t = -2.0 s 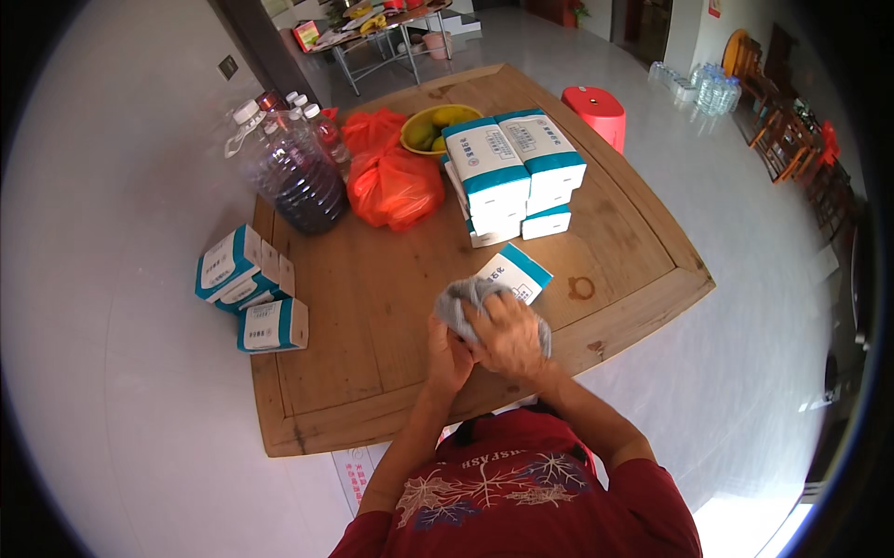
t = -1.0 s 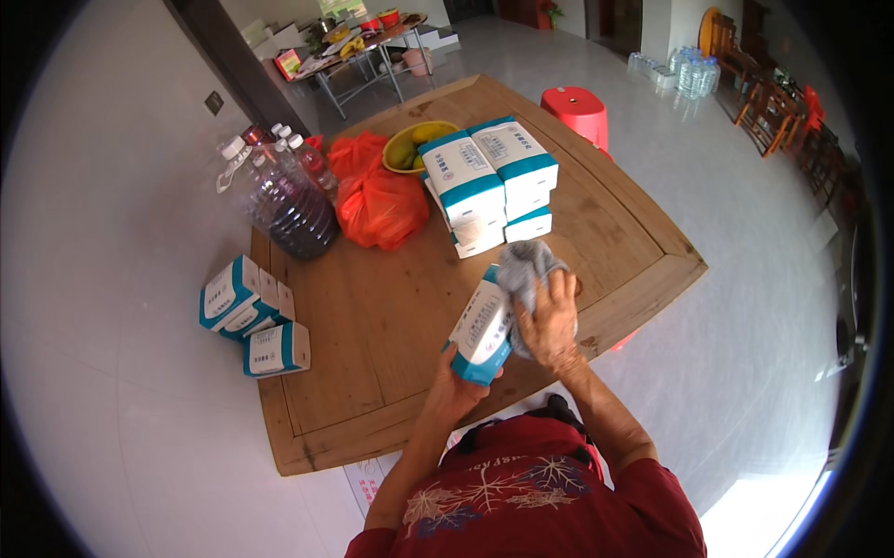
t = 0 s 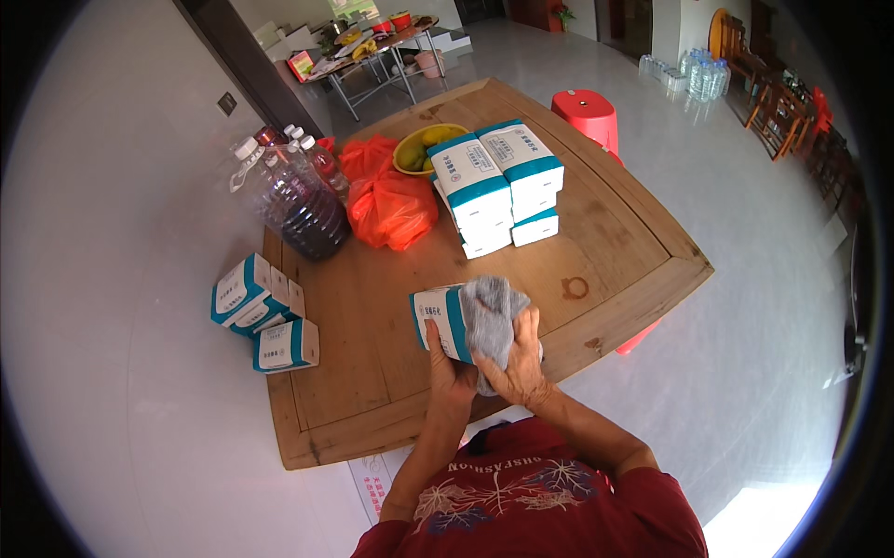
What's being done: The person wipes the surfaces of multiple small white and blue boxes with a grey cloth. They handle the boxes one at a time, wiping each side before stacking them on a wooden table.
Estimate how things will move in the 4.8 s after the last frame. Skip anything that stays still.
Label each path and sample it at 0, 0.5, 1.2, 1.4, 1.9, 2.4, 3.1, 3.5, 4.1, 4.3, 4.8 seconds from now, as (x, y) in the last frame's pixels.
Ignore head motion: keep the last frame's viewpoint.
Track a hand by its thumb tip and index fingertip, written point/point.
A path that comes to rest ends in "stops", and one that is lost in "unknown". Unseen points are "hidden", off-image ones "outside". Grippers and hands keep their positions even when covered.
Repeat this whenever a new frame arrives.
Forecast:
grey cloth: (490, 318) (485, 364) (484, 309) (470, 361) (531, 356) (525, 289) (479, 320) (489, 340) (482, 343) (470, 356) (470, 346)
white and blue tissue box: (450, 321) (449, 320) (477, 359) (464, 330) (490, 408) (487, 360) (448, 353) (416, 333) (409, 322) (398, 325) (454, 332)
left hand: (429, 321)/(453, 307) (423, 329)/(456, 319) (444, 343)/(477, 332) (439, 354)/(466, 330) (468, 396)/(488, 353) (450, 348)/(473, 324) (473, 377)/(462, 335) (411, 351)/(429, 321) (388, 333)/(413, 303) (398, 330)/(396, 310) (494, 374)/(437, 314)
right hand: (471, 355)/(472, 320) (487, 401)/(473, 372) (477, 353)/(476, 311) (481, 412)/(467, 379) (559, 373)/(520, 352) (530, 310)/(503, 315) (467, 366)/(477, 303) (474, 350)/(471, 334) (480, 333)/(469, 324) (457, 357)/(457, 339) (478, 395)/(467, 361)

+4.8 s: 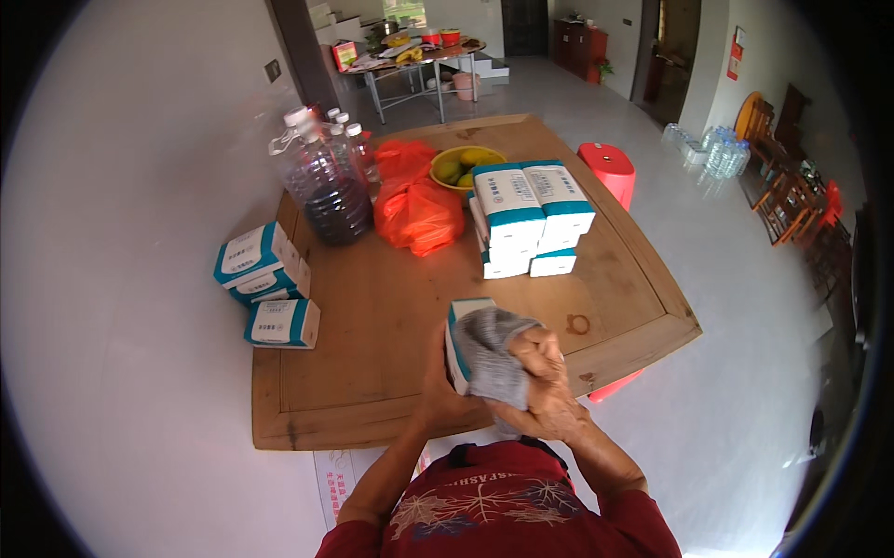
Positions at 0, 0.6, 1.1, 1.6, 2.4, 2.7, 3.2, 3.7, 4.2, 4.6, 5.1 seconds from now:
grey cloth: (493, 354) (563, 348) (554, 329) (561, 396) (614, 334) (604, 341) (599, 341) (607, 341) (610, 346) (606, 334) (581, 343)
white and blue tissue box: (468, 342) (520, 346) (528, 354) (528, 341) (541, 169) (541, 156) (533, 154) stops
white and blue tissue box: (282, 324) (282, 324) (282, 324) (282, 324) (282, 324) (282, 324) (282, 324) (282, 324) (282, 324) (294, 325) (457, 343)
left hand: (498, 388)/(456, 321) (523, 385)/(501, 316) (530, 376)/(527, 316) (522, 377)/(493, 329) (550, 182)/(490, 169) (547, 170)/(494, 145) (518, 178)/(504, 132) (505, 182)/(504, 132) (309, 293)/(276, 287) (290, 317)/(253, 318) (459, 346)/(419, 313)
right hand: (490, 401)/(489, 367) (564, 337)/(552, 341) (544, 354)/(558, 335) (564, 372)/(566, 367) (609, 323)/(615, 302) (599, 335)/(605, 316) (594, 345)/(600, 321) (603, 343)/(608, 324) (608, 325)/(620, 301) (603, 314)/(619, 293) (576, 321)/(593, 303)

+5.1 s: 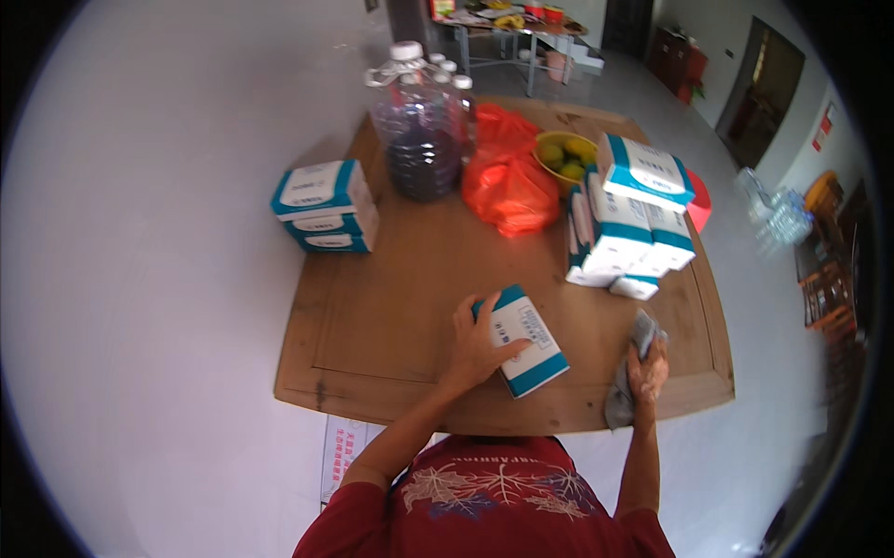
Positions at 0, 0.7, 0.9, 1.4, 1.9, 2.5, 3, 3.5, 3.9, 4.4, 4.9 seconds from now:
grey cloth: (629, 370) (559, 304) (541, 329) (553, 313) (557, 366) (564, 355) (554, 336) (511, 369) (540, 362) (591, 346) (586, 347)
white and blue tissue box: (521, 340) (555, 360) (550, 380) (556, 363) (558, 343) (533, 351) (524, 358) (493, 336) (487, 342) (543, 360) (546, 371)
left hand: (522, 344)/(491, 298) (559, 378)/(539, 303) (556, 381)/(532, 309) (560, 372)/(532, 311) (563, 407)/(533, 357) (536, 350)/(538, 338) (528, 358)/(525, 342) (474, 351)/(503, 333) (467, 340)/(493, 321) (547, 401)/(528, 323) (544, 414)/(538, 332)
right hand: (631, 347)/(651, 334) (556, 330)/(557, 304) (545, 365)/(539, 338) (543, 321)/(546, 296) (557, 402)/(553, 370) (547, 377)/(558, 346) (550, 322)/(549, 294) (504, 403)/(511, 363) (537, 361)/(532, 337) (592, 352)/(572, 338) (577, 370)/(572, 347)

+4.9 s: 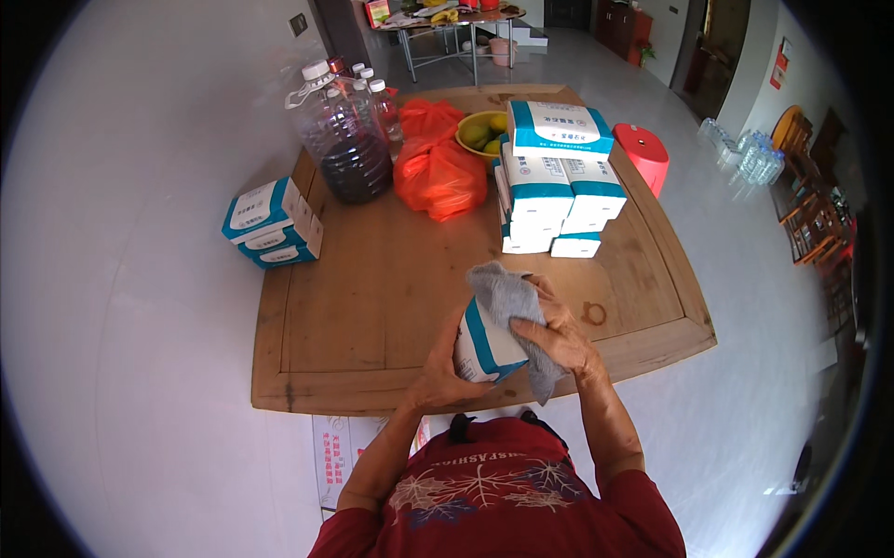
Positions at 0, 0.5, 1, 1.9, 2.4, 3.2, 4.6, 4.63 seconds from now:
grey cloth: (515, 310) (519, 302) (549, 338) (545, 334) (475, 320) (559, 330) (533, 331) (526, 331)
white and blue tissue box: (489, 342) (488, 340) (490, 350) (503, 340) (530, 351) (509, 331) (526, 367) (526, 366)
left hand: (493, 385)/(471, 305) (493, 383)/(473, 303) (498, 380)/(512, 317) (490, 346)/(461, 304) (494, 375)/(478, 321) (513, 360)/(484, 291) (535, 379)/(530, 330) (531, 383)/(529, 336)
right hand: (511, 334)/(502, 312) (513, 318)/(504, 299) (550, 331)/(546, 305) (540, 336)/(550, 309) (476, 344)/(479, 317) (536, 369)/(556, 312) (528, 377)/(536, 324) (522, 375)/(528, 322)

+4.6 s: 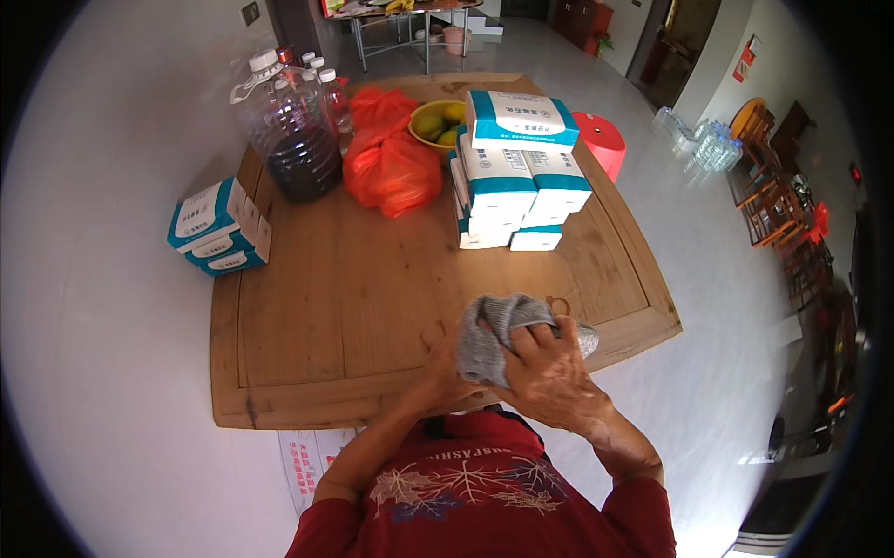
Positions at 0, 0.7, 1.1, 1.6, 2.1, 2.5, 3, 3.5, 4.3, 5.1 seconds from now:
grey cloth: (492, 335) (520, 315) (531, 329) (464, 359) (483, 302) (474, 321) (532, 329) (465, 342) (464, 362) (530, 339)
white and blue tissue box: (492, 368) (498, 351) (453, 324) (447, 316) (469, 347) (476, 344) (484, 340) (436, 310) (396, 326) (525, 200)
left hand: (499, 384)/(493, 336) (501, 379)/(483, 328) (439, 311)/(445, 307) (423, 301)/(434, 302) (487, 347)/(458, 307) (492, 366)/(471, 319) (476, 348)/(456, 304) (409, 312)/(419, 294) (347, 311)/(379, 285) (519, 261)/(517, 169)
right hand: (491, 380)/(494, 326) (533, 316)/(502, 327) (511, 345)/(515, 317) (469, 380)/(471, 361) (484, 322)/(494, 292) (484, 356)/(478, 326) (532, 275)/(502, 279) (472, 332)/(466, 308) (463, 327)/(444, 330) (540, 319)/(520, 315)

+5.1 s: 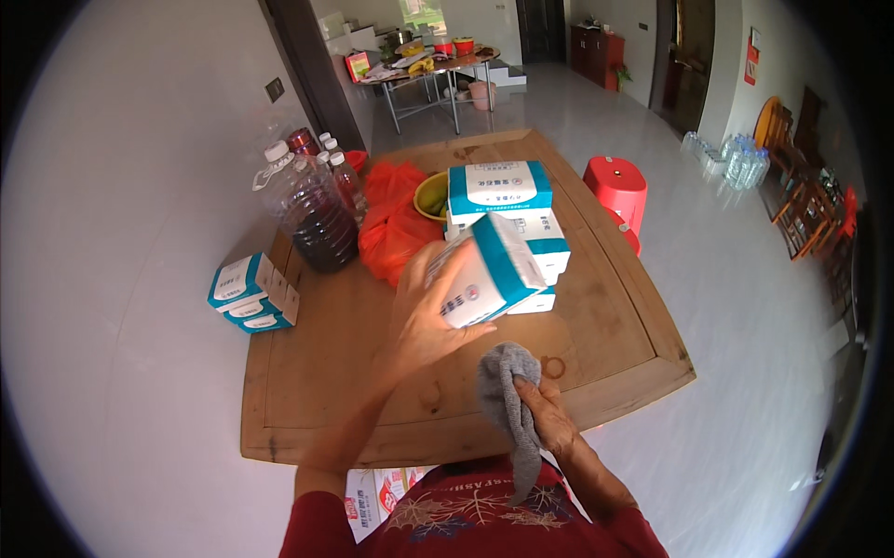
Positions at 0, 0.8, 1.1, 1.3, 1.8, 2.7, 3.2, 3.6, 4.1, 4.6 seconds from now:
grey cloth: (510, 398) (529, 391) (503, 395) (494, 390) (499, 386) (504, 362) (425, 387) (472, 382) (428, 406) (426, 392)
white and blue tissue box: (485, 272) (512, 233) (501, 226) stops
white and blue tissue box: (239, 280) (239, 280) (239, 280) (239, 280) (244, 285) (447, 373) (457, 374) (444, 378) (457, 370) (463, 369)
left hand: (486, 328)/(467, 246) (500, 269)/(519, 210) (489, 263)/(473, 197) (354, 257)/(313, 219) (257, 314)/(247, 256) (473, 400)/(456, 338) (443, 415)/(396, 349) (444, 414)/(386, 347) (446, 410)/(386, 347) (448, 406)/(404, 349)
right hand: (517, 380)/(503, 376) (536, 374)/(530, 375) (500, 393)/(508, 380) (491, 390)/(502, 371) (499, 379)/(508, 362) (513, 342)/(520, 318) (424, 384)/(415, 360) (450, 355)/(440, 338) (409, 372)/(397, 356) (430, 389)/(414, 373)

